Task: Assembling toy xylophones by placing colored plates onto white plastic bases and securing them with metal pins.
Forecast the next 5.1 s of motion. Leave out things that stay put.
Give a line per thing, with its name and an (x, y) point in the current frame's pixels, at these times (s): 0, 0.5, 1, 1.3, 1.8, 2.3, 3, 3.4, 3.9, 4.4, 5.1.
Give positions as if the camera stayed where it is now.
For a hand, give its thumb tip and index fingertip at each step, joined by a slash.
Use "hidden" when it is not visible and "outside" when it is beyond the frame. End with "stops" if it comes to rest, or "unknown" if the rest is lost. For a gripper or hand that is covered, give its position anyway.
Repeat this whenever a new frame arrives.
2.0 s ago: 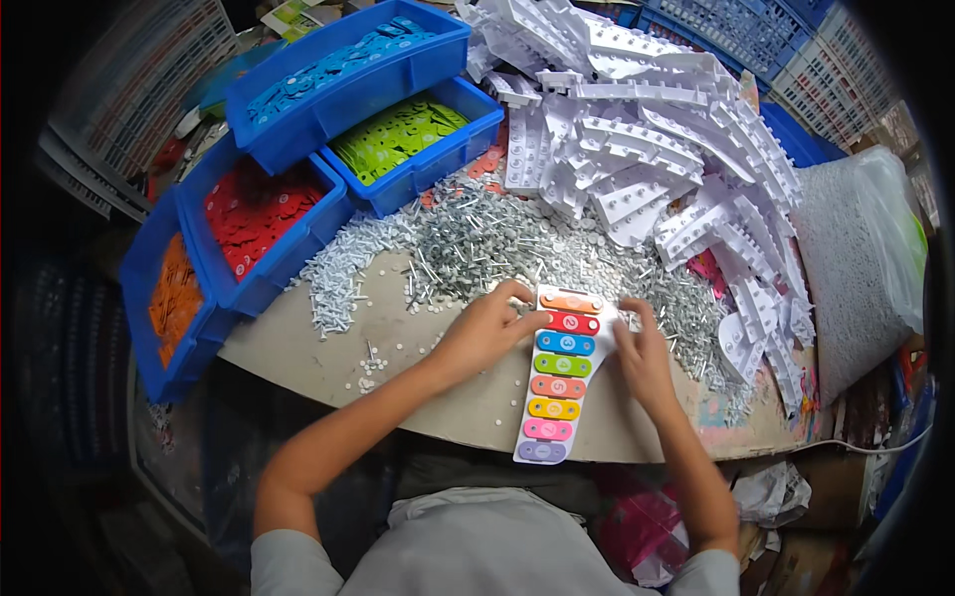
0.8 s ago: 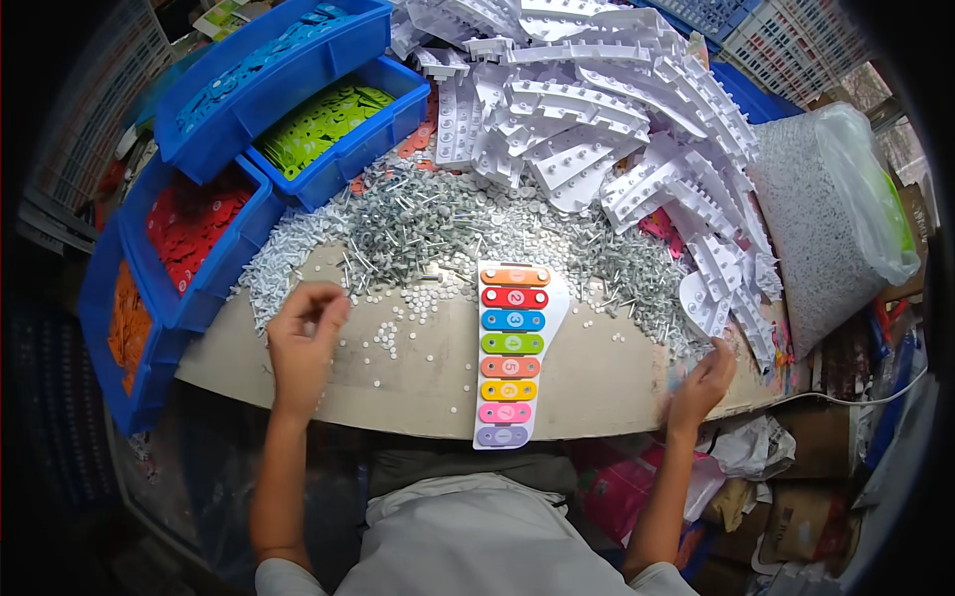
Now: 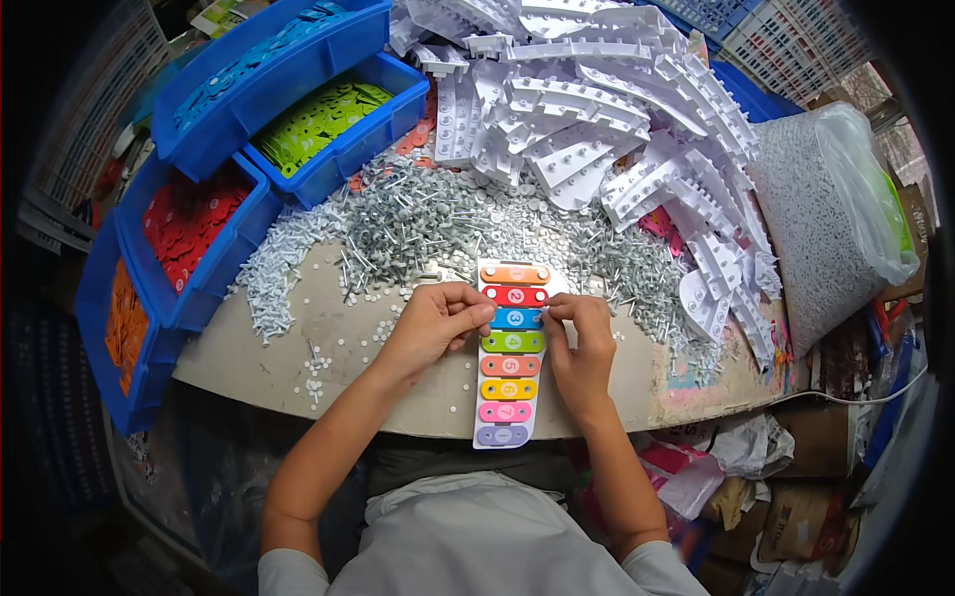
left hand: (491, 309)/(493, 311) (495, 310)/(487, 313) (504, 317)/(486, 335) (510, 315)/(481, 327) (499, 321)/(480, 330) (286, 274)/(280, 276) (430, 334)/(434, 328) (485, 339)/(491, 338) (495, 344)/(475, 333) (501, 337)/(491, 324) (291, 303)/(289, 303)
right hand: (549, 316)/(556, 314) (548, 321)/(552, 318) (545, 312)/(563, 317) (540, 314)/(553, 309) (544, 315)/(551, 308) (568, 329)/(567, 330) (663, 369)/(668, 365) (543, 347)/(540, 343) (539, 342)/(551, 346) (529, 339)/(531, 338) (636, 312)/(639, 304)

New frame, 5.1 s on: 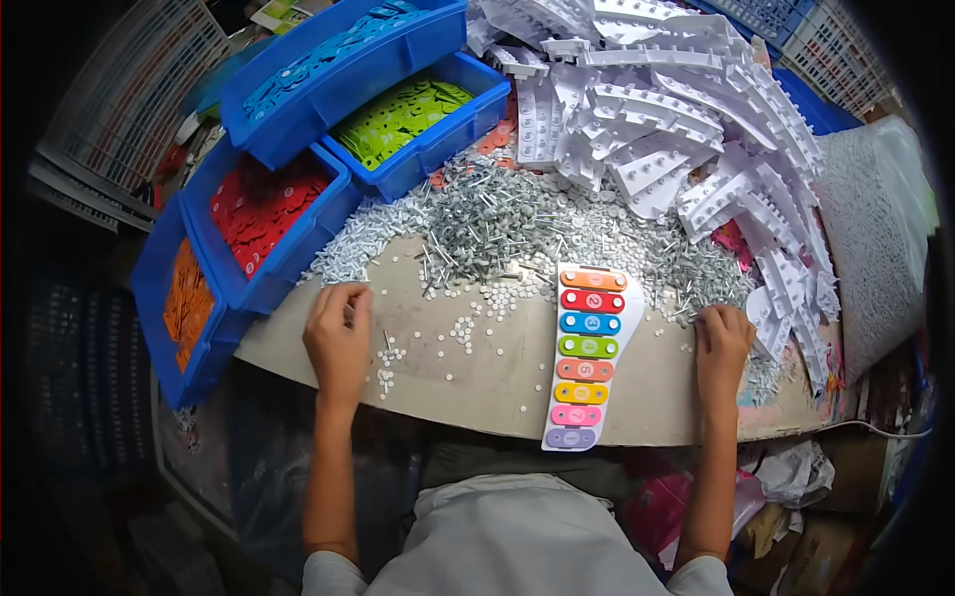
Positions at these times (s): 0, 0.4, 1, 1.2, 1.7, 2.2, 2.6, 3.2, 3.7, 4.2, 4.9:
left hand: (365, 294)/(363, 294) (373, 284)/(365, 279) (367, 266)/(359, 265) (470, 319)/(467, 312) (554, 367)/(558, 366) (583, 369)/(549, 377) (578, 370)/(545, 377) (353, 313)/(349, 307) (367, 310)/(369, 307) (534, 390)/(538, 387) (552, 392)/(553, 386)
right hand: (702, 324)/(705, 316) (699, 333)/(700, 325) (612, 375)/(607, 371) (607, 371)/(606, 374) (600, 370)/(600, 386) (603, 368)/(599, 383) (601, 364)/(601, 381) (650, 363)/(645, 370) (732, 374)/(737, 374) (606, 401)/(611, 409) (594, 397)/(604, 404)

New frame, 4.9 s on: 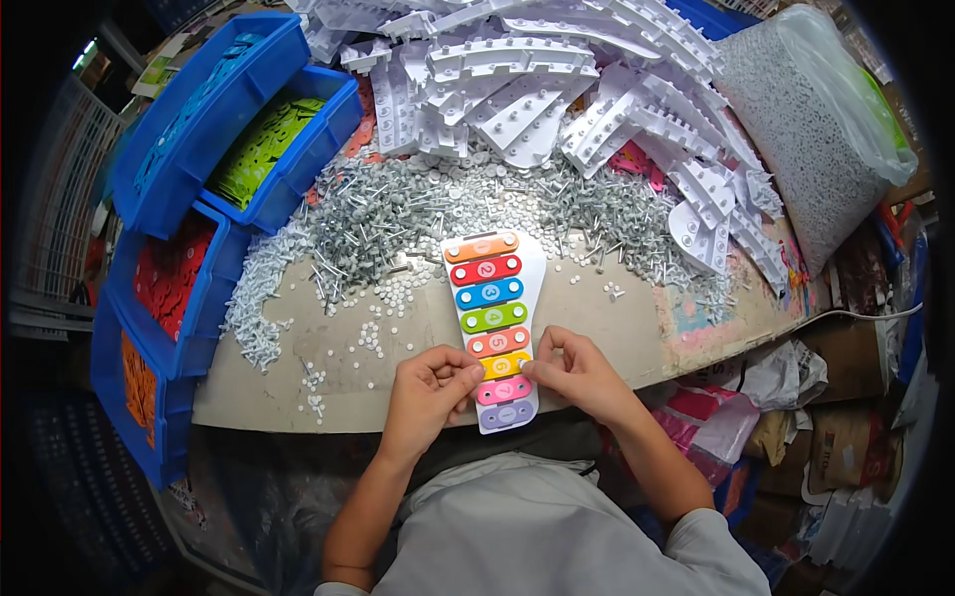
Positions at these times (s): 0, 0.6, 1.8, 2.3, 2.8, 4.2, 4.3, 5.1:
left hand: (480, 371)/(480, 365) (490, 370)/(480, 357) (287, 326)/(284, 324) (434, 379)/(436, 378) (481, 398)/(486, 393) (500, 389)/(489, 348) (502, 389)/(491, 347) (269, 332)/(262, 337)
right hand: (525, 365)/(540, 369) (514, 363)/(516, 355) (627, 292)/(632, 290) (618, 292)/(614, 281) (579, 334)/(580, 327) (517, 388)/(516, 394) (519, 388)/(519, 394) (607, 325)/(609, 322)

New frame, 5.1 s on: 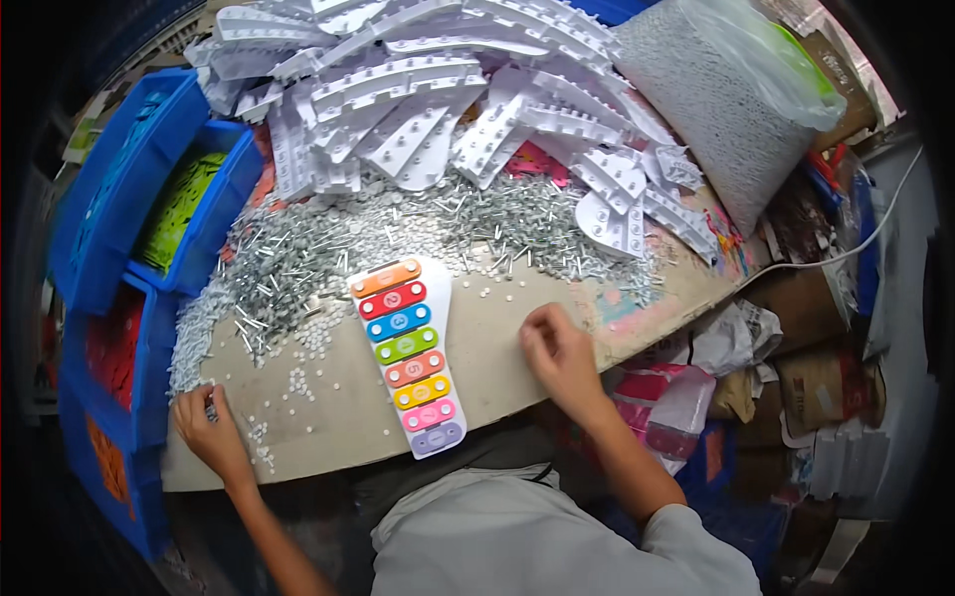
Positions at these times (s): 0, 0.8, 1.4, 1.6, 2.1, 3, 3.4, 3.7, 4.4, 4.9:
toy xylophone with colored plates: (410, 356) (410, 356) (410, 356) (410, 356) (412, 358) (248, 479) (326, 542) (365, 511) (267, 565) hidden
left hand: (213, 390)/(208, 395) (351, 427)/(346, 393) (419, 456)/(424, 447) (427, 453)/(429, 445) (445, 436)/(424, 412) (351, 521)/(294, 478) (331, 521)/(332, 520) (369, 497)/(371, 497) (291, 490)/(284, 487) (346, 401)/(348, 398)
right hand: (530, 330)/(533, 327) (485, 412)/(491, 409) (471, 434)/(478, 432) (469, 431)/(479, 428) (468, 428)/(474, 409) (389, 530)/(368, 519) (352, 437)/(336, 427) (400, 373)/(404, 372) (387, 403)/(388, 400) (433, 135)/(414, 99)

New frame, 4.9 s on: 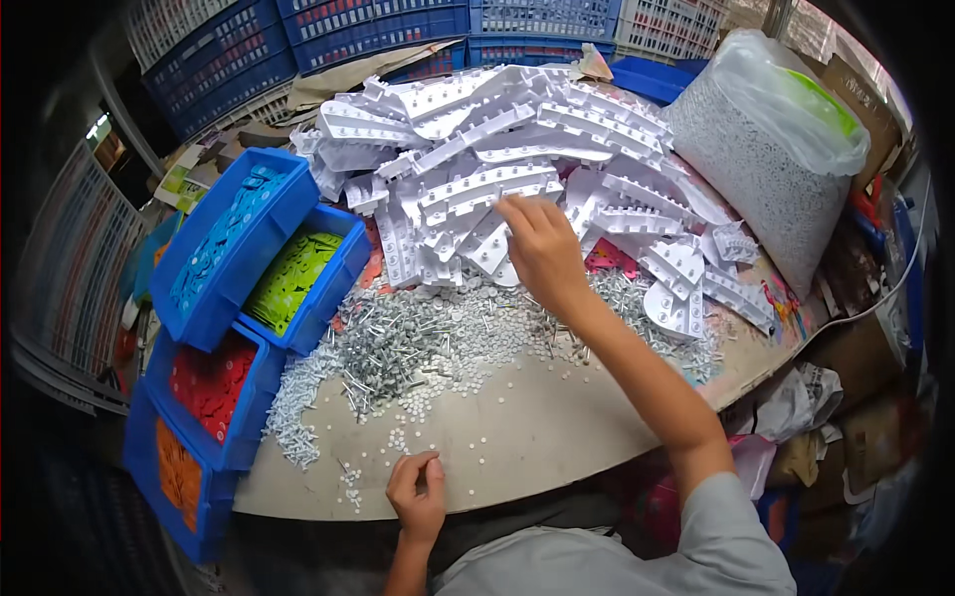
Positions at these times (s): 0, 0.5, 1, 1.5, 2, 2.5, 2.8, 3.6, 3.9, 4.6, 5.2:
white plastic xylophone base: hidden (489, 142) (504, 144) (484, 226) (468, 430) (497, 414) stops
left hand: (434, 461)/(436, 459) (421, 457)/(426, 455) (453, 459)/(459, 455) (428, 457)/(441, 443) (475, 506)/(448, 467) (547, 482)/(543, 444) (446, 382)/(441, 376) (439, 381)/(440, 369) (476, 368)/(471, 361) (477, 372)/(467, 371) (435, 356)/(431, 351)
right hand: (517, 240)/(501, 210) (511, 162)/(507, 137) (528, 165)/(534, 150) (506, 258)/(504, 254) (555, 391)/(552, 383) (565, 337)/(557, 331) (567, 336)/(562, 330) (490, 355)/(493, 348) (515, 349)/(499, 336) (557, 342)/(556, 330) (556, 346)/(551, 336)

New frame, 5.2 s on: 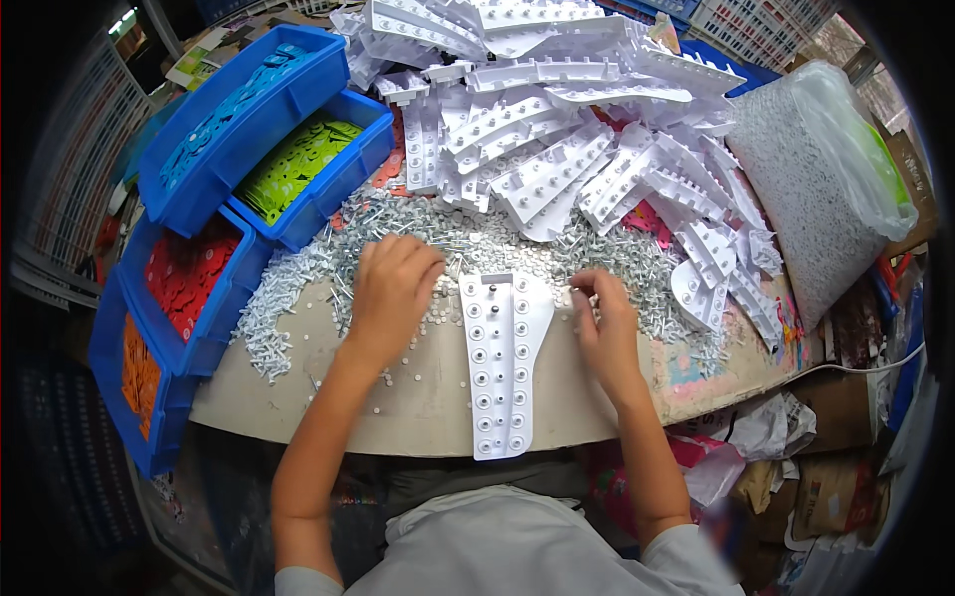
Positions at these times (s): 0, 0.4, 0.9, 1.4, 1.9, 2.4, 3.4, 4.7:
left hand: (445, 277)/(441, 270) (439, 291)/(439, 286) (470, 322)/(472, 306) (502, 346)/(501, 338) (416, 331)/(420, 317) (469, 360)/(462, 349) (423, 310)/(418, 300) (498, 420)/(496, 411)
right hand: (578, 297)/(576, 285) (513, 331)/(514, 321) (532, 332)/(525, 319) (604, 308)/(605, 298) (615, 313)/(612, 303) (515, 355)/(509, 336) (603, 320)/(617, 325) (575, 357)/(569, 341)

